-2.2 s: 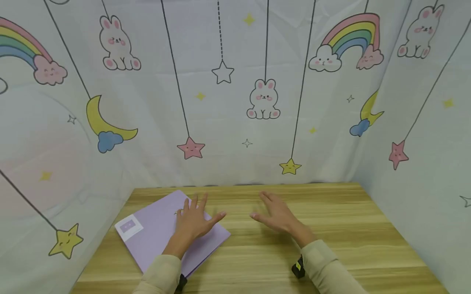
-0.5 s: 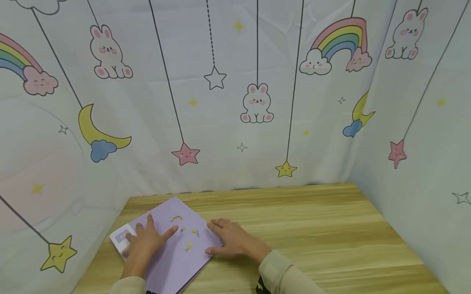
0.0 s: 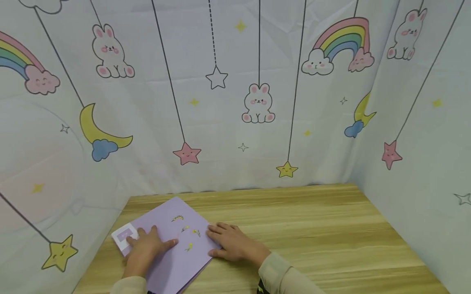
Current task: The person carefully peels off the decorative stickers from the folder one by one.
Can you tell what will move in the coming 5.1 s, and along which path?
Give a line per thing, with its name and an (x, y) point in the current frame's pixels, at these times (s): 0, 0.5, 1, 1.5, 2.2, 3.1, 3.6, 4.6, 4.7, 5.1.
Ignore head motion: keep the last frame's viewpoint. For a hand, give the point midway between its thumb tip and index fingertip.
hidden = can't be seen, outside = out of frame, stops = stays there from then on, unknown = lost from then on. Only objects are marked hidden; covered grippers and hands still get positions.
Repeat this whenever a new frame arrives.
purple folder: (169, 243) (176, 242) (192, 239) (205, 239) (209, 239) (226, 237) stops
curved flower sprig sticker: (178, 218) (187, 215) (203, 212) (216, 213) (219, 213) (240, 217) (244, 221) (242, 217) stops
small yellow flower sticker: (185, 229) (192, 228) (207, 224) (219, 226) (221, 226) (240, 232) stops
yellow tulip sticker: (197, 232) (203, 232) (217, 231) (227, 234) (230, 236) (247, 243) stops
left hand: (163, 232) (170, 230) (181, 227) (191, 225) (197, 231) (213, 233) (216, 238) (222, 224) (225, 219) (232, 210)
right hand: (204, 239) (208, 240) (219, 233) unknown

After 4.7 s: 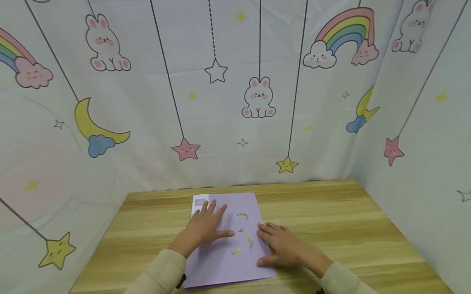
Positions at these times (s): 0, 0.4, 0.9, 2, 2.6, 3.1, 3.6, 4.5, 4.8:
left hand: (226, 218) (233, 208) (232, 212) stops
right hand: (252, 242) (248, 226) (242, 210) (240, 213) (240, 214) (240, 214) (241, 213) (241, 212) (241, 208)

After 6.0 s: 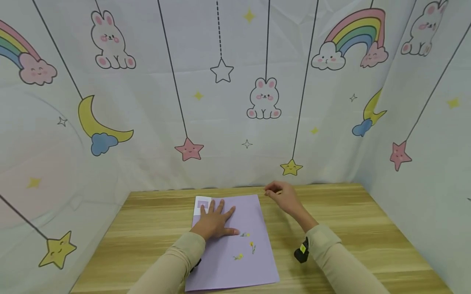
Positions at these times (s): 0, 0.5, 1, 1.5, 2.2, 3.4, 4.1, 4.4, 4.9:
right hand: (261, 190) (269, 187) (270, 194) (268, 196) (259, 201) (244, 223) (241, 230) stops

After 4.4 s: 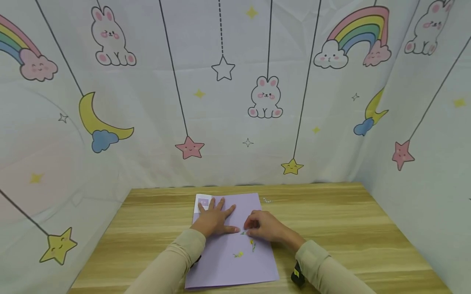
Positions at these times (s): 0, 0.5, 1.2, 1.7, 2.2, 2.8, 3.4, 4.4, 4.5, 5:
small yellow flower sticker: (244, 232) (244, 233) (245, 230) (246, 230) (244, 221) (250, 211) (267, 194) (284, 199) (285, 201) (286, 203)
right hand: (242, 229) (243, 230) (244, 226) (245, 226) (243, 218) (247, 209) (263, 192) (281, 197) (280, 198) (283, 201)

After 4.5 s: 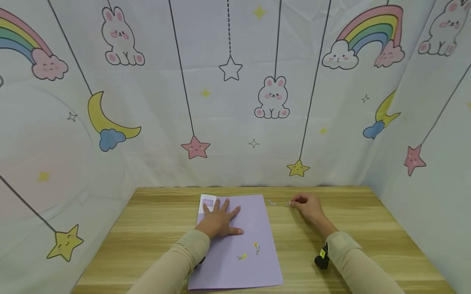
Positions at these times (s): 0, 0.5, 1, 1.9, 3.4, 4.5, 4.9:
right hand: (286, 201) (289, 203) (289, 204) (288, 202) (261, 202) (255, 236) (254, 242)

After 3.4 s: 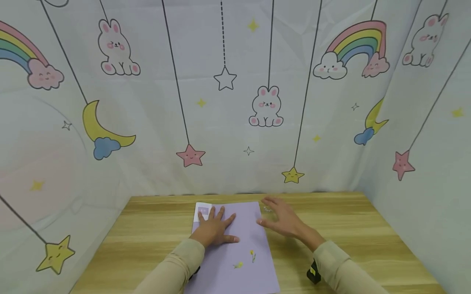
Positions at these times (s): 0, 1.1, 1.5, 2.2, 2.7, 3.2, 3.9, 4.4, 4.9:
right hand: (255, 208) (250, 242) (249, 249) (247, 252) (247, 252) (247, 252) (248, 253) (249, 250) (250, 246)

